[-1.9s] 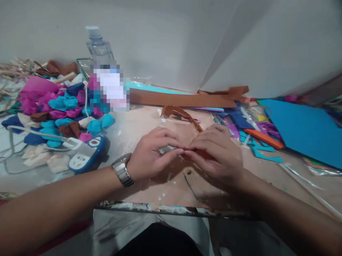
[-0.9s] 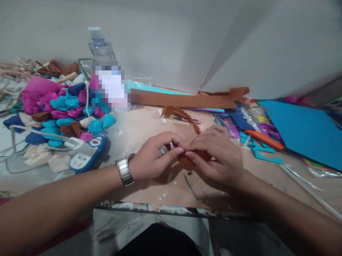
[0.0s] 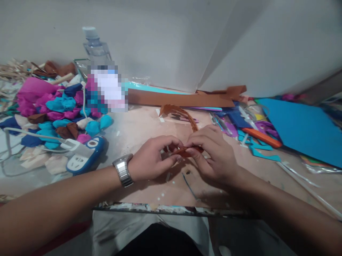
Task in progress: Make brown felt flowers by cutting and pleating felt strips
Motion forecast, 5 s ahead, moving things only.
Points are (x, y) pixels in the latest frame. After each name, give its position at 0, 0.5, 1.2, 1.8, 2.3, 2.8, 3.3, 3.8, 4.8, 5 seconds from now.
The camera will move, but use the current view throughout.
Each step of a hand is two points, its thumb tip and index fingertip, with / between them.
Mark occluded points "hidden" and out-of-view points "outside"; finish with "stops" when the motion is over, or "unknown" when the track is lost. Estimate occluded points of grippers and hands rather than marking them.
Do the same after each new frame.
brown felt strip: (188, 151) (190, 150) (188, 157) (188, 156) (191, 156) (190, 157) (186, 162) (186, 155) (187, 152) (186, 151)
left hand: (180, 157)/(183, 153) (180, 152)/(182, 144) (183, 151)/(181, 142) (182, 151)/(181, 139) (181, 152)/(182, 149) (182, 155)/(184, 149) (182, 159)/(188, 137) (179, 160)/(185, 148) (184, 162)/(182, 155) (176, 159)/(177, 158)
right hand: (188, 148)/(187, 148) (186, 147)/(183, 148) (182, 151)/(182, 151) (181, 152)/(184, 151) (180, 152)/(187, 151) (180, 155)/(187, 151) (183, 153)/(180, 151) (183, 151)/(185, 148) (183, 152)/(188, 149) (182, 153)/(188, 149)

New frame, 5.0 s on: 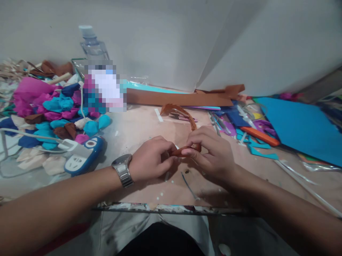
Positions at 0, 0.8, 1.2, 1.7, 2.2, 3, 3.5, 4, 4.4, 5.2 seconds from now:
brown felt strip: (184, 150) (187, 152) (189, 153) (184, 157) (183, 158) (184, 158) (184, 158) (183, 146) (182, 150) (181, 149)
left hand: (175, 158)/(176, 157) (184, 156)/(185, 154) (184, 157)/(184, 156) (179, 145)/(179, 148) (179, 148)/(181, 150) (180, 146)/(182, 147) (182, 147)/(183, 152) (175, 157)/(181, 151) (168, 155)/(176, 153) (168, 160)/(180, 156)
right hand: (181, 152)/(187, 149) (179, 162)/(187, 153) (179, 169)/(188, 154) (181, 150)/(183, 149) (182, 151)/(185, 152) (180, 150)/(185, 148) (183, 149)/(178, 145) (186, 145)/(185, 147) (184, 145)/(185, 146) (182, 150)/(185, 148)

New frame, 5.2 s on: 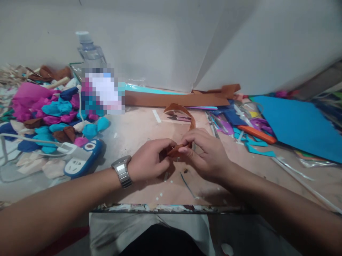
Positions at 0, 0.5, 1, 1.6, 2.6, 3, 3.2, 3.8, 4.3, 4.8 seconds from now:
brown felt strip: (178, 149) (180, 153) (183, 154) (183, 154) (188, 153) stops
left hand: (166, 160)/(177, 156) (175, 151)/(178, 144) (178, 151)/(179, 150) (177, 148)/(178, 147) (176, 152)/(174, 140) (179, 155)/(177, 140) (178, 158)/(179, 141) (179, 157)/(176, 156) (178, 150)/(179, 148) (178, 149)/(179, 152)
right hand: (179, 150)/(182, 149) (177, 152)/(181, 151) (176, 157)/(181, 151) (178, 154)/(180, 152) (179, 149)/(175, 144) (180, 149)/(174, 147) (179, 150)/(178, 149) (179, 150)/(178, 150) (179, 149)/(178, 148) (177, 151)/(180, 149)

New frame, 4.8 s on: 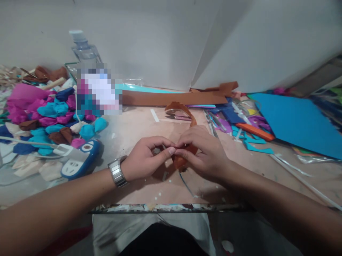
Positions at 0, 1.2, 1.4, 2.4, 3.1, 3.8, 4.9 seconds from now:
brown felt strip: (184, 153) (183, 154) (181, 157) (181, 147) (180, 148) (180, 147) (181, 153)
left hand: (176, 149)/(177, 152) (175, 145)/(176, 152) (176, 145)/(173, 156) (180, 151)/(176, 155) (183, 162)/(173, 157) (178, 156)/(172, 153) (172, 150)/(175, 143)
right hand: (174, 151)/(178, 148) (177, 148)/(175, 145) (179, 148)/(171, 145) (181, 144)/(179, 147) (184, 142)/(182, 143) (179, 146)/(178, 146) (175, 150)/(175, 149)

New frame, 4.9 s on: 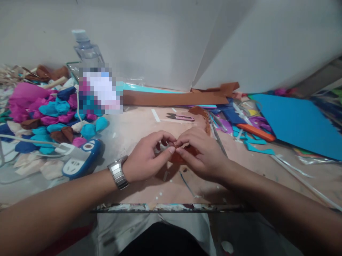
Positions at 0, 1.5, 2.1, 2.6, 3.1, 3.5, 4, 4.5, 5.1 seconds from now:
brown felt strip: (183, 153) (184, 157) (182, 158) (182, 148) (185, 141) (184, 138) (184, 140) (183, 143) (182, 150)
left hand: (174, 150)/(176, 143) (176, 146)/(178, 149) (179, 147)/(179, 152) (182, 157)/(180, 143) (174, 145)/(168, 135) (167, 131)/(164, 136) (168, 131)/(162, 136) (169, 134)/(168, 134) (174, 149)/(175, 137)
right hand: (176, 150)/(177, 149) (177, 153)/(182, 152) (178, 151)/(175, 143) (181, 147)/(181, 144) (187, 139)/(190, 137) (185, 140)/(188, 136) (185, 141)/(186, 138) (185, 139)/(186, 137) (177, 147)/(175, 144)

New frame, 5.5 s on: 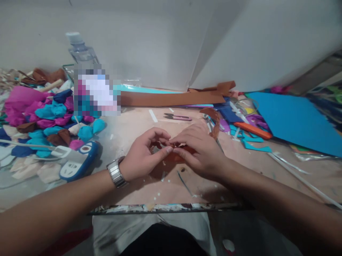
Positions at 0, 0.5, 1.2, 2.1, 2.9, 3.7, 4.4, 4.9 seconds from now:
left hand: (174, 148)/(169, 139) (173, 145)/(170, 144) (174, 148)/(168, 143) (174, 147)/(172, 144) (174, 146)/(174, 143) (174, 148)/(175, 144) (175, 146)/(180, 146) (175, 146)/(177, 151)
right hand: (173, 149)/(170, 145) (174, 149)/(178, 148) (175, 148)/(178, 146) (176, 147)/(180, 146) (175, 148)/(178, 146) (177, 146)/(179, 148) (172, 150)/(179, 148) (175, 148)/(169, 143)

